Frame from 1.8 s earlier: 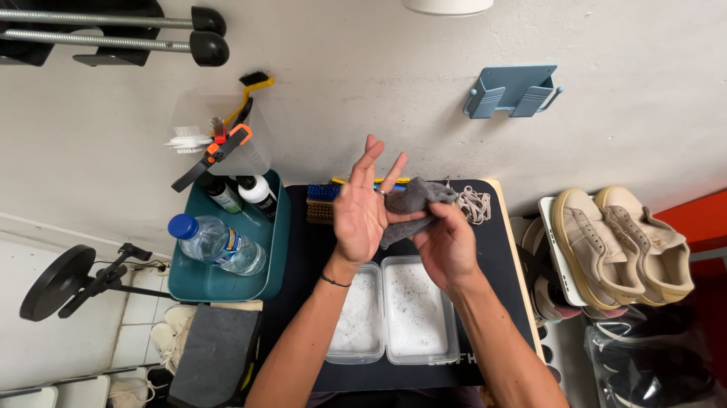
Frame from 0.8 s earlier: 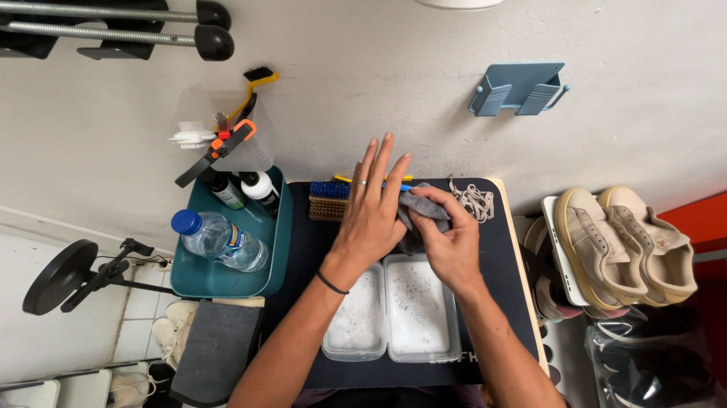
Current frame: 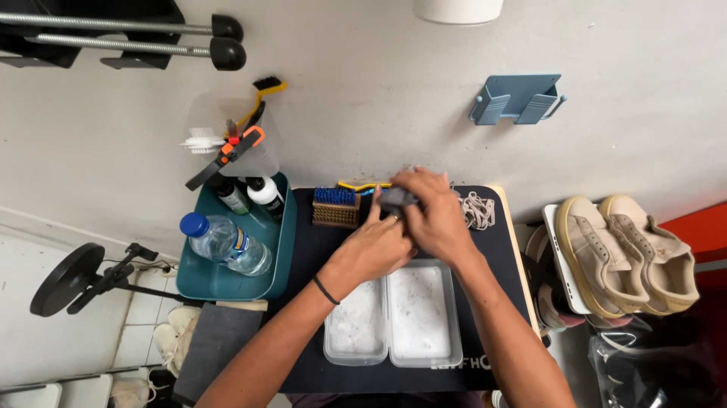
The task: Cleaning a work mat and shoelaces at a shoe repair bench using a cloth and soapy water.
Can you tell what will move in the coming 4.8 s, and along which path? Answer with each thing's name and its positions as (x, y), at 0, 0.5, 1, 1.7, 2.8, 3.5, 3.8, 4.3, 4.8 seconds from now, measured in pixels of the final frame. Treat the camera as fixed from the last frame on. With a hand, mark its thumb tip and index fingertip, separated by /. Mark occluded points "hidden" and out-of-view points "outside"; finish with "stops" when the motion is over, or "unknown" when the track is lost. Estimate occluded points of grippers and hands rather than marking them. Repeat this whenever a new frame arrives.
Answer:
small grey cloth: (396, 199) (396, 187) (385, 212) (391, 203) (369, 242) (269, 347) (270, 345) (262, 349) (262, 349)
left hand: (412, 252)/(411, 233) (367, 168)/(410, 162) (370, 182)/(416, 181) (400, 187)/(399, 218) (354, 247)/(347, 225) (264, 353)/(248, 333) (265, 347)/(244, 326) (327, 318)/(321, 302) (334, 306)/(331, 301)
right hand: (414, 203)/(391, 183) (378, 221)/(386, 174) (468, 171)/(418, 139) (450, 203)/(395, 145) (370, 250)/(377, 234) (274, 355)/(279, 349) (373, 324)/(371, 327) (449, 309)/(450, 310) (456, 300)/(451, 309)

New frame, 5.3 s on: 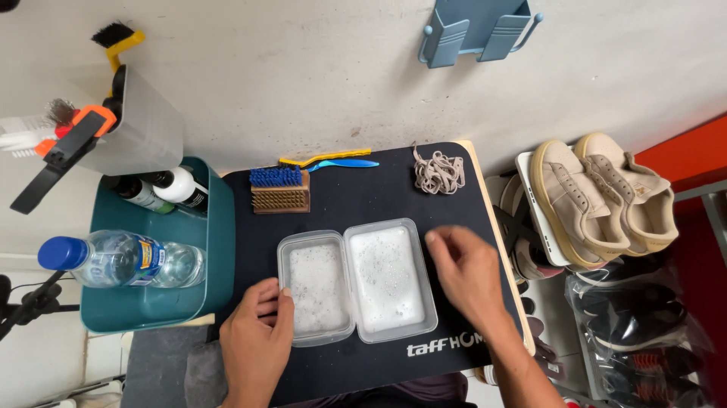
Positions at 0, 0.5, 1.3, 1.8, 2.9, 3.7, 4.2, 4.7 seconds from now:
bundle of beige shoelaces: (438, 172) (427, 170) (442, 189) (508, 217) (597, 218) stops
smaller clear tub of soapy water: (316, 288) (317, 280) (317, 280) (317, 280) (317, 280) (312, 284) (335, 281) (395, 261)
larger clear tub of soapy water: (390, 280) (390, 280) (390, 280) (390, 280) (390, 280) (387, 278) (431, 230) (448, 179)
left hand: (286, 295)/(278, 282) (357, 261)/(356, 233) (454, 161)/(453, 156) (556, 187)/(537, 182) (641, 212)/(620, 203) (275, 275)/(267, 269) (300, 286)/(299, 295) (361, 263)/(358, 269)
right hand: (432, 237)/(430, 239) (437, 181)/(426, 166) (464, 210)/(480, 156) (522, 224)/(531, 194) (638, 211)/(638, 202) (428, 280)/(430, 289) (468, 232)/(467, 239) (483, 181)/(480, 189)

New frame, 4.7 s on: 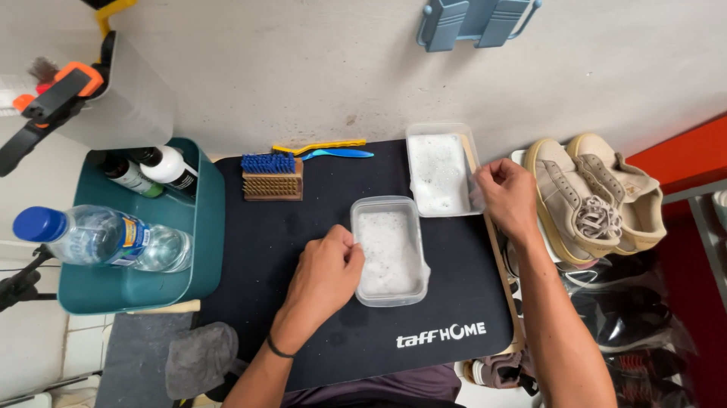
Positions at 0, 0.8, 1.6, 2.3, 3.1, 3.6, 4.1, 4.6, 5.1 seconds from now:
small grey cloth: (202, 359) (202, 359) (202, 359) (190, 368) (322, 251) (241, 392) (232, 390) outside (261, 382)
smaller clear tub of soapy water: (389, 250) (447, 279) (469, 265) stops
left hand: (354, 250)/(351, 256) (416, 271)/(408, 280) (321, 294)/(321, 283) (188, 371)/(175, 335) (208, 357)/(225, 342) (191, 375)/(203, 344) (174, 384)/(189, 341) (164, 374)/(189, 329) (222, 348)/(234, 311)
right hand: (477, 172)/(475, 181) (487, 163)/(486, 172) (462, 232)/(463, 225) (327, 288)/(318, 275) (324, 271)/(331, 243) (251, 402)/(232, 379) (246, 402)/(210, 403) outside (267, 387)/(246, 386)

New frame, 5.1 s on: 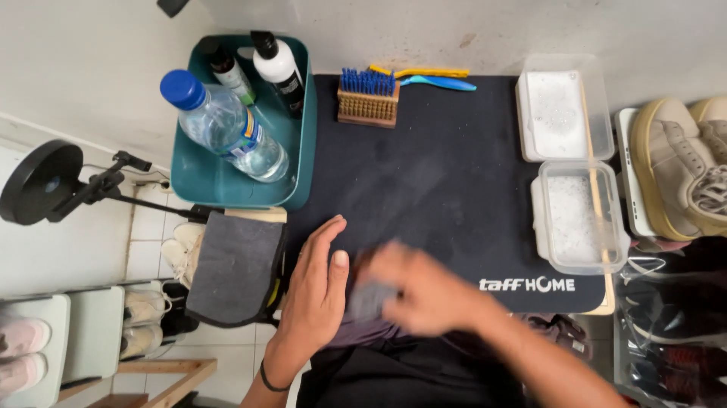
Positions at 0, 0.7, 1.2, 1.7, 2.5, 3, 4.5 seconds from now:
small grey cloth: (369, 295) (400, 285) (427, 236) (443, 106) (425, 252) (431, 123) (403, 317)
left hand: (340, 254)/(343, 224) (369, 250)/(360, 220) (375, 272)/(368, 247) (365, 278)/(355, 248) (351, 316)/(342, 262) (321, 289)/(308, 235) (339, 262)/(347, 219)
right hand: (378, 299)/(358, 294) (411, 291)/(396, 275) (434, 247)/(424, 230) (450, 123)/(450, 97) (435, 261)/(428, 254) (437, 137)/(437, 116) (409, 313)/(386, 313)

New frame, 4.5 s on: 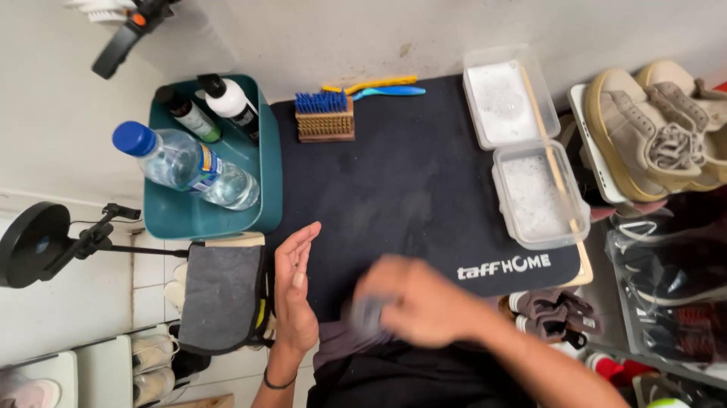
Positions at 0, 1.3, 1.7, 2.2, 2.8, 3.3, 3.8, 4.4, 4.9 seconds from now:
small grey cloth: (367, 316) (401, 156) (446, 126) (477, 228) (448, 171) (454, 105) (477, 214) (487, 201) (524, 255)
smaller clear tub of soapy water: (540, 194) (540, 194) (540, 194) (540, 193) (540, 193) (539, 192) (540, 192) (545, 197) (581, 193)
left hand: (299, 273)/(308, 232) (409, 160)/(393, 138) (448, 147)/(453, 121) (466, 258)/(489, 226) (453, 184)/(450, 158) (444, 127)/(464, 97) (463, 241)/(489, 222) (499, 201)/(483, 181) (522, 269)/(536, 241)
right hand: (373, 311)/(353, 315) (480, 267)/(481, 261) (522, 259)/(598, 246) (529, 244)/(591, 244) (526, 239)/(615, 233) (523, 240)/(602, 227) (515, 237)/(630, 198) (519, 240)/(646, 199) (552, 237)/(685, 214)

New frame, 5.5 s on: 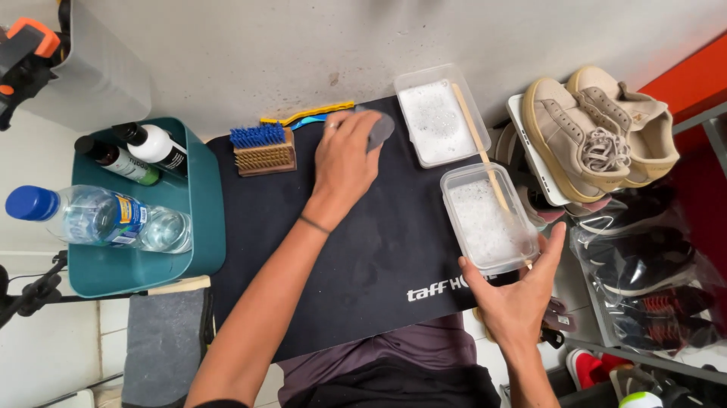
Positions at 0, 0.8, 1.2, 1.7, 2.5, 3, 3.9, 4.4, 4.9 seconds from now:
small grey cloth: (376, 127) (368, 327) (309, 314) (331, 153) (315, 204) (260, 398) (292, 298) (348, 296) (363, 152)
left hand: (379, 141)/(379, 118) (364, 342)/(384, 323) (312, 320)/(312, 283) (275, 202)/(267, 184) (236, 197)/(259, 191) (212, 193)/(255, 186) (248, 203)/(269, 188) (361, 238)/(340, 188) (379, 342)/(388, 279)
right hand: (465, 262)/(562, 227) (372, 277)/(365, 259) (320, 347)/(305, 268) (334, 175)/(333, 145) (310, 220)/(317, 188) (273, 402)/(244, 394) (293, 314)/(280, 290) (349, 304)/(341, 278) (369, 151)/(373, 146)

